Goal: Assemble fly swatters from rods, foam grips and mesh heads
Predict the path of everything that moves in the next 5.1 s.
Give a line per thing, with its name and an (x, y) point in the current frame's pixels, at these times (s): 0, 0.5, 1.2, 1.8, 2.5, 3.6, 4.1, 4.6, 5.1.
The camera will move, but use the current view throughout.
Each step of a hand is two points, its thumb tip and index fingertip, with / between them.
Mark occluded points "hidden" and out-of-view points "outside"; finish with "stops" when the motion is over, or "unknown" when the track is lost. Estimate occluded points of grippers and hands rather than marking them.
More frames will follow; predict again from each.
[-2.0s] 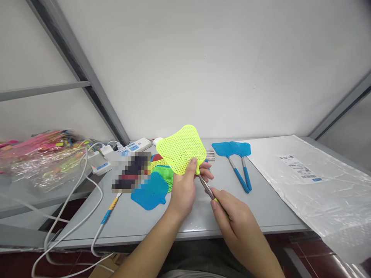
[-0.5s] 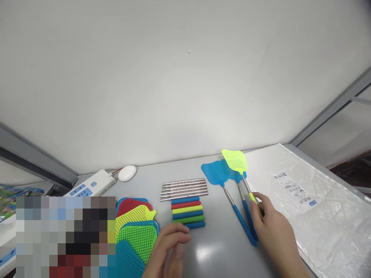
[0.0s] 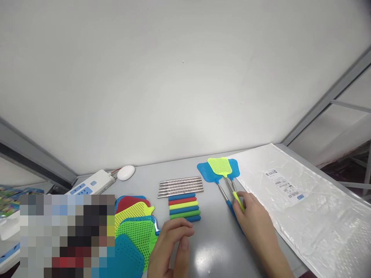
blue mesh swatter head: (121, 259) (121, 259) (121, 259) (144, 269) (197, 240) (198, 273) outside stops
blue foam grip: (188, 219) (188, 219) (188, 219) (184, 232) (170, 176) (214, 182) (184, 235) outside outside
telescopic metal rod: hidden hidden hidden hidden hidden (188, 231) outside outside outside
right hand: (239, 200)/(237, 196) (238, 204)/(236, 198) (196, 233)/(192, 229) (193, 240)/(192, 238) (170, 186)/(168, 178) (204, 205)/(207, 204) outside outside outside

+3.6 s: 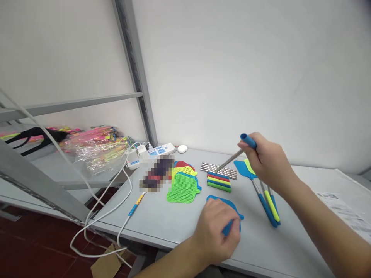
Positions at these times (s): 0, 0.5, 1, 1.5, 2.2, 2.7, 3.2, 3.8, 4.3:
blue mesh swatter head: (224, 210) (233, 216) stops
blue foam grip: (251, 143) (225, 164) (228, 226) (237, 231) (234, 230) (235, 231) (240, 228) (238, 221) (239, 217)
telescopic metal rod: (229, 161) (221, 192) (210, 169) (213, 178) (210, 180) (213, 182) (226, 186) (231, 185) (239, 184)
left hand: (238, 224)/(243, 222) (227, 203)/(229, 216) (209, 164)/(221, 176) (212, 176)/(224, 188) (213, 177)/(222, 188) (218, 182)/(225, 194) (223, 183)/(235, 185) (232, 170)/(236, 179) (245, 173)/(249, 185)
right hand: (243, 145)/(244, 149) (220, 168)/(221, 175) (226, 234)/(219, 230) (234, 232)/(225, 230) (230, 227)/(228, 237) (232, 229)/(228, 238) (239, 227)/(236, 239) (238, 221)/(235, 231) (241, 219)/(236, 229)

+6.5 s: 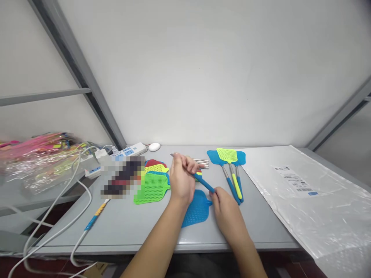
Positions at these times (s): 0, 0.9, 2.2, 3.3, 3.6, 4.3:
blue mesh swatter head: (195, 208) (195, 208) (195, 208) (157, 207) (158, 210) hidden
blue foam grip: (206, 185) (207, 197) (226, 209) (220, 217) (218, 206) (230, 187)
telescopic metal rod: (183, 164) (180, 178) (211, 195) (204, 204) (192, 205) (192, 200)
left hand: (176, 153)/(187, 167) (171, 167)/(182, 178) (218, 196)/(224, 201) (166, 211)/(173, 190) (169, 212)/(176, 192) unknown
right hand: (212, 192)/(211, 200) (219, 207)/(218, 214) (217, 206)/(214, 210) (207, 214)/(207, 215) (208, 205)/(198, 199) (213, 191)/(202, 195)

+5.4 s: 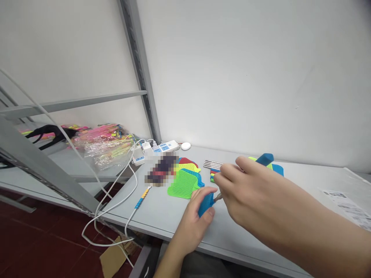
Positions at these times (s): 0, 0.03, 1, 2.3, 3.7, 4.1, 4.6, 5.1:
blue mesh swatter head: (205, 203) (205, 203) hidden (216, 175) (227, 164) (229, 171) (226, 173) (230, 165)
telescopic metal rod: (219, 197) (219, 197) hidden (251, 212) (256, 211) (257, 215) (254, 218) (257, 215)
left hand: (215, 206)/(215, 190) (215, 206)/(215, 190) (170, 193)/(177, 184) (238, 189)/(229, 204) (247, 183)/(267, 201) (249, 193)/(271, 212) (235, 185)/(236, 187) (251, 195)/(249, 204)

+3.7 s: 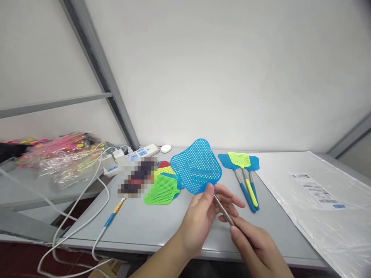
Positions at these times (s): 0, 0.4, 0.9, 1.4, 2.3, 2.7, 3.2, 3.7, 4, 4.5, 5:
blue mesh swatter head: (196, 166) (199, 172) (196, 176) (199, 167) (196, 163) (204, 162) (191, 153) (182, 144) (163, 139) (112, 120) (66, 114)
telescopic metal rod: (224, 210) (226, 214) (224, 217) (226, 214) (231, 213) (231, 211) (229, 211) (215, 196) (207, 190) (178, 175) (165, 175)
left hand: (213, 184)/(232, 199) (217, 193)/(238, 208) (204, 187)/(208, 188) (218, 195)/(219, 203) (222, 195)/(226, 196) (225, 196)/(229, 200) (217, 189)/(220, 194) (215, 193)/(224, 205) (197, 178)/(208, 184) (174, 174)/(187, 183) (147, 163)/(161, 166)
right hand: (231, 230)/(216, 218) (232, 228)/(217, 213) (231, 231)/(217, 227) (230, 223)/(218, 231) (237, 227)/(225, 229) (235, 220)/(227, 230) (234, 228)/(236, 243) (227, 223)/(226, 240) (223, 219)/(226, 233) (204, 206)/(208, 222) (211, 214)/(216, 229)

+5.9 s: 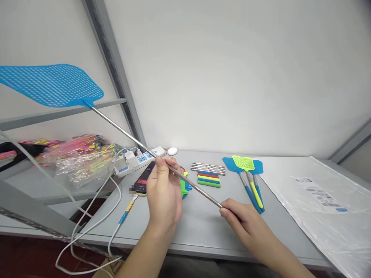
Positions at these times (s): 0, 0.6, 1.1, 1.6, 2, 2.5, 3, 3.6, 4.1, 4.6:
blue mesh swatter head: (51, 85) (42, 54) (70, 107) (42, 99) (48, 92) (42, 67) (61, 67) (78, 67) (57, 75) (53, 75)
blue foam grip: hidden hidden (282, 222) (279, 222) (272, 219) (263, 216) (257, 214) (253, 214) stops
telescopic metal rod: (158, 158) (143, 140) (176, 165) (165, 164) (153, 156) (142, 142) (134, 145) (150, 138) (136, 145) (163, 160)
left hand: (163, 159)/(176, 165) (185, 169)/(199, 178) (184, 164)/(194, 171) (173, 161)/(183, 169) (166, 161)/(177, 164) (175, 158)/(184, 165) (154, 150)/(165, 156) (207, 175)/(210, 175) (239, 201)/(241, 204) (201, 179)/(205, 180)
right hand: (221, 210)/(226, 222) (223, 201)/(225, 212) (242, 203)/(236, 201) (237, 205)/(236, 212) (234, 205)/(232, 211) (227, 199)/(228, 208) (246, 210)/(244, 213) (243, 209)/(241, 209) (245, 213)/(240, 209) (244, 214)/(241, 209)

